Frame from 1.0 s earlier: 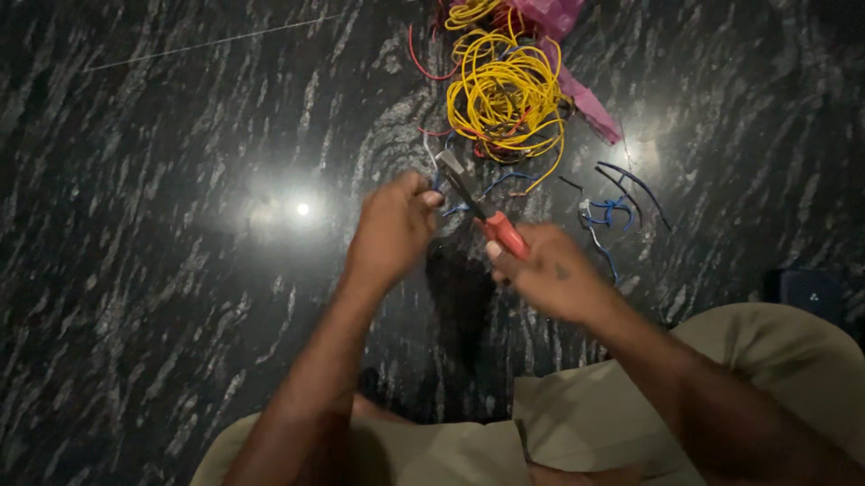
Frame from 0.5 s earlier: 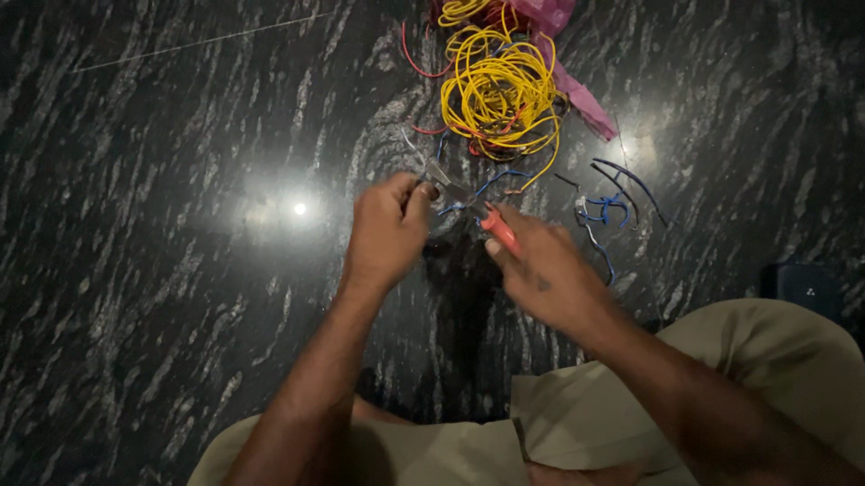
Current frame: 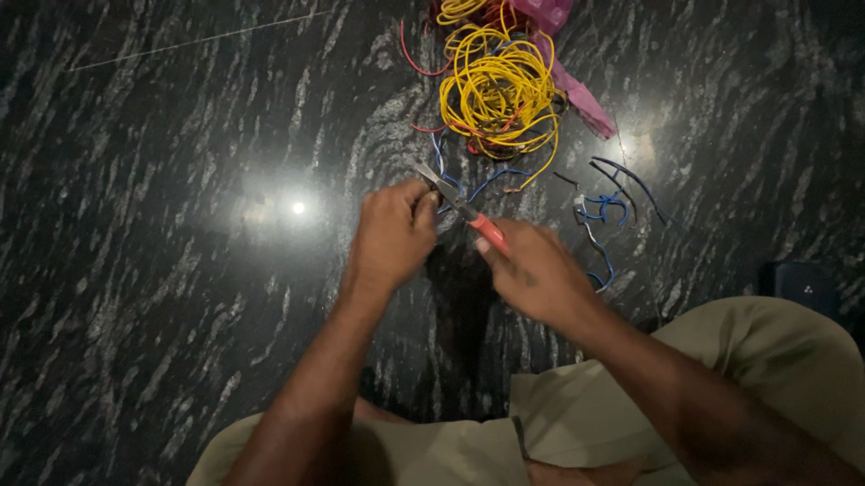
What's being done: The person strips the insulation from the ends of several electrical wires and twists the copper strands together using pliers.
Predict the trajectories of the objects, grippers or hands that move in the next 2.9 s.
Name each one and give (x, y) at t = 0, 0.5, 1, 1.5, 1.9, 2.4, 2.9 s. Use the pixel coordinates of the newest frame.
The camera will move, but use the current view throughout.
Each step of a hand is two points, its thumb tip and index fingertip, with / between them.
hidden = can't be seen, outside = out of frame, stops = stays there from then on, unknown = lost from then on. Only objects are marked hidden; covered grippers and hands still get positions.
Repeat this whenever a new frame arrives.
red-handled pliers: (481, 225) (482, 226) (488, 226) (473, 247) (474, 251) (486, 256) (488, 255)
short white wire: (434, 186) (436, 188) (432, 187) (422, 209) (431, 204) (453, 207) (463, 205)
left hand: (432, 196)/(432, 196) (436, 192)/(434, 189) (467, 219)/(423, 228) (451, 221)/(410, 240) (448, 219)/(415, 234) (473, 213)/(436, 232) (481, 210)/(439, 238)
right hand: (484, 248)/(490, 243) (477, 243)/(486, 237) (487, 249)/(500, 258) (467, 262)/(485, 287) (467, 257)/(466, 278) (470, 254)/(459, 272) (475, 249)/(462, 271)

